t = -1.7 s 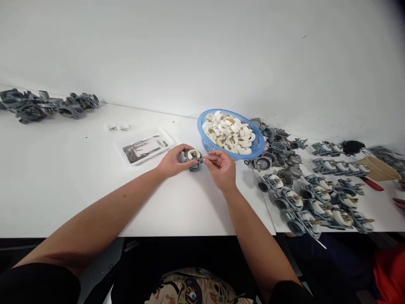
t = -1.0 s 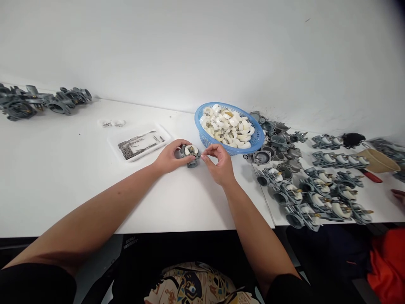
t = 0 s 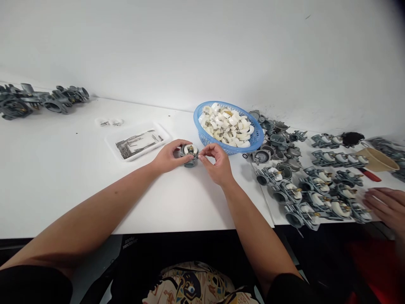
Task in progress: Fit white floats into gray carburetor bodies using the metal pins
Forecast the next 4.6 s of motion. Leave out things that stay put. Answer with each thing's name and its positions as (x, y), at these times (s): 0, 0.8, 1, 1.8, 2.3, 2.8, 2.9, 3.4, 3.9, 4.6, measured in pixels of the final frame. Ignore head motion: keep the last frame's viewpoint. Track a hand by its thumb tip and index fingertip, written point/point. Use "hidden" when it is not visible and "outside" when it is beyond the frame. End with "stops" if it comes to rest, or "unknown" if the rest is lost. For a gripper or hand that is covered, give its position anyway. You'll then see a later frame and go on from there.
right hand: (200, 156)/(204, 152) (200, 155)/(204, 152) (199, 155)/(204, 156) (199, 157)/(208, 161) (199, 157)/(205, 161) (199, 157)/(205, 159) (199, 157)/(204, 159) (199, 157)/(201, 156) (199, 157)/(199, 155) (196, 159)/(197, 155)

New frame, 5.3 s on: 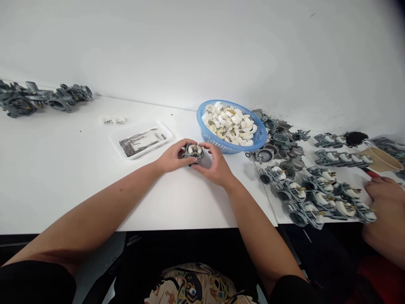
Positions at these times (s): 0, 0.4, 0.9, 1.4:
gray carburetor body with white float: (193, 153) (195, 156) (197, 157) (197, 160)

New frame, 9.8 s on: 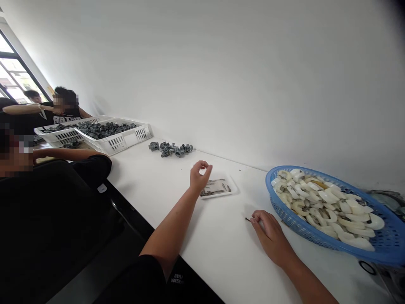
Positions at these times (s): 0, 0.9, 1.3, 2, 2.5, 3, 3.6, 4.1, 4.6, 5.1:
gray carburetor body: (180, 151) (180, 151) (181, 152) (183, 167) (215, 201) (273, 227) (271, 229) (264, 228) (256, 223) (251, 212)
left hand: (210, 165)/(209, 168) (186, 154)/(179, 148) (182, 157)/(180, 150) (182, 170)/(177, 160) (206, 197)/(204, 183) (245, 216)/(264, 223) (248, 225)/(260, 229) (243, 225)/(254, 208) (246, 232)/(241, 191) (244, 221)/(238, 190)
right hand: (254, 218)/(256, 225) (252, 218)/(254, 210) (253, 218)/(256, 206) (254, 224)/(259, 205) (253, 225)/(251, 212) (251, 226)/(259, 206) (245, 232)/(255, 208) (251, 237)/(255, 207) (249, 231)/(260, 204) (329, 226)/(327, 215)

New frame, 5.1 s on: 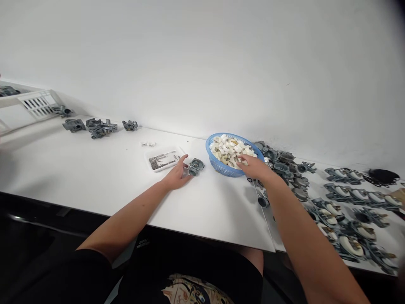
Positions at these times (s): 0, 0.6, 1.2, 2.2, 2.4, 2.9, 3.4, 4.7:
white plastic float: hidden (238, 161) (212, 155) (197, 169) (196, 171) (189, 168) (197, 164) (196, 163)
left hand: (192, 176)/(186, 156) (191, 178)/(193, 164) (193, 178)/(193, 164) (197, 172)/(201, 163) (195, 171)/(199, 165) (190, 166)/(189, 166) (194, 169)/(195, 160) (194, 173)/(191, 159)
right hand: (237, 163)/(237, 158) (235, 166)/(237, 164) (210, 158)/(212, 152) (201, 163)/(202, 163) (199, 166)/(199, 167) (196, 171)/(193, 166) (199, 169)/(201, 164) (203, 166)/(199, 164)

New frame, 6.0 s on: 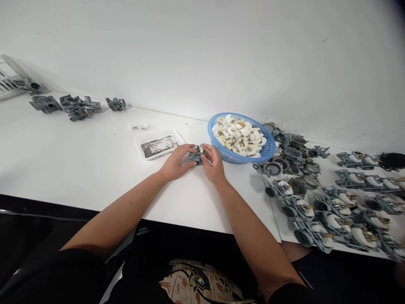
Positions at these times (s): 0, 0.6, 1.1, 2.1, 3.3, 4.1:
gray carburetor body: (196, 155) (194, 158) (193, 158) (193, 158) (186, 165) (178, 160)
left hand: (196, 163)/(197, 153) (194, 157)/(192, 148) (194, 158)/(190, 149) (194, 158)/(190, 150) (192, 156)/(192, 147) (192, 158)/(192, 147)
right hand: (201, 155)/(202, 145) (198, 157)/(200, 149) (198, 158)/(199, 150) (196, 161)/(198, 149) (165, 147)/(161, 141) unknown

